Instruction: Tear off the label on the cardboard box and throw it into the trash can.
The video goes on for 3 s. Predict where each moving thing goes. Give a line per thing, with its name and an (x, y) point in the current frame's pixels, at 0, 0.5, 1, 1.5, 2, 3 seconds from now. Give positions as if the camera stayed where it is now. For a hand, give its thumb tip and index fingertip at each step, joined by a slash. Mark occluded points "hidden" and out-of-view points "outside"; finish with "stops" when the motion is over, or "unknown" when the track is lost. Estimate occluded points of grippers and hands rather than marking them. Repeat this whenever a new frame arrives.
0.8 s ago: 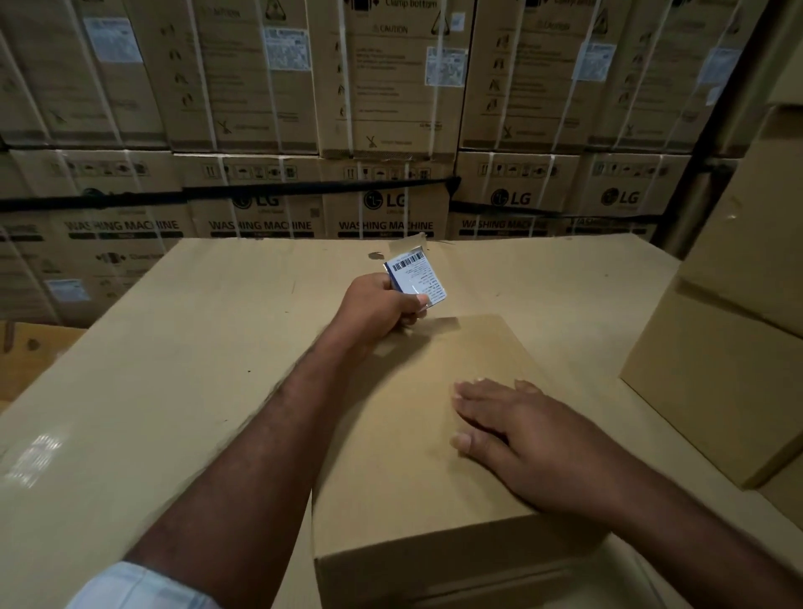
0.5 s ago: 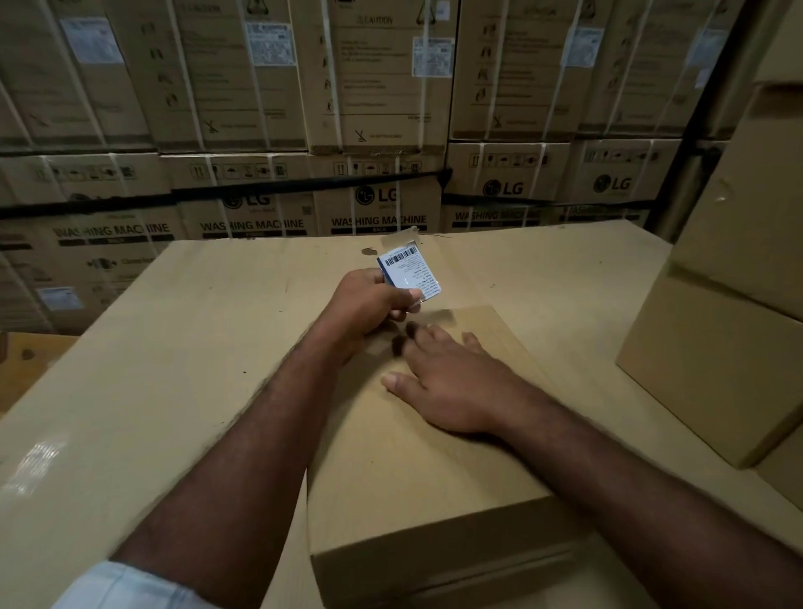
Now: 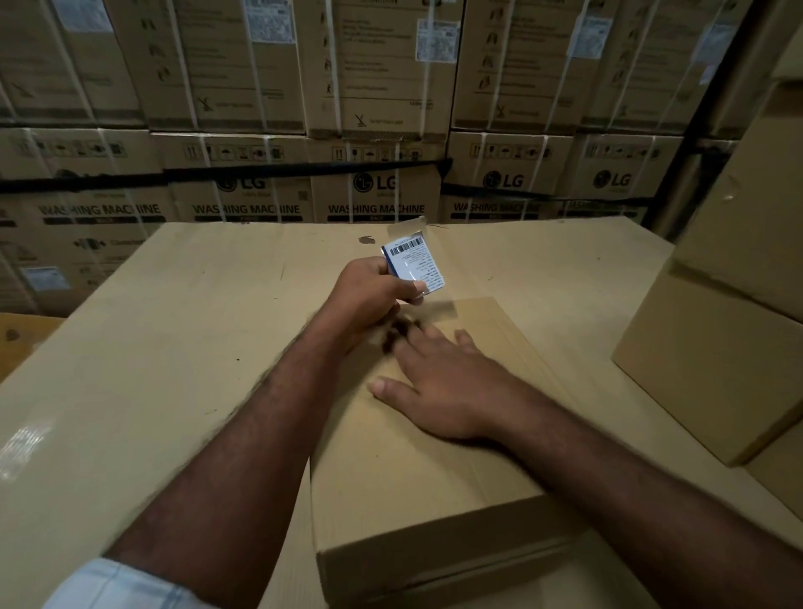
white barcode label: (413, 262) (407, 263) (402, 264) (463, 238) (522, 306) (785, 418)
small plain cardboard box: (435, 450) (435, 450) (435, 450) (545, 447) (759, 442) (696, 390)
left hand: (417, 289)/(416, 278) (413, 289)/(408, 277) (409, 291)/(402, 279) (474, 265)/(468, 253) (539, 326)/(540, 324) (766, 449)/(786, 445)
right hand: (372, 381)/(389, 327) (394, 368)/(412, 322) (553, 361)/(570, 371) (630, 423)/(640, 382) (722, 463)/(707, 382) (801, 413)/(788, 409)

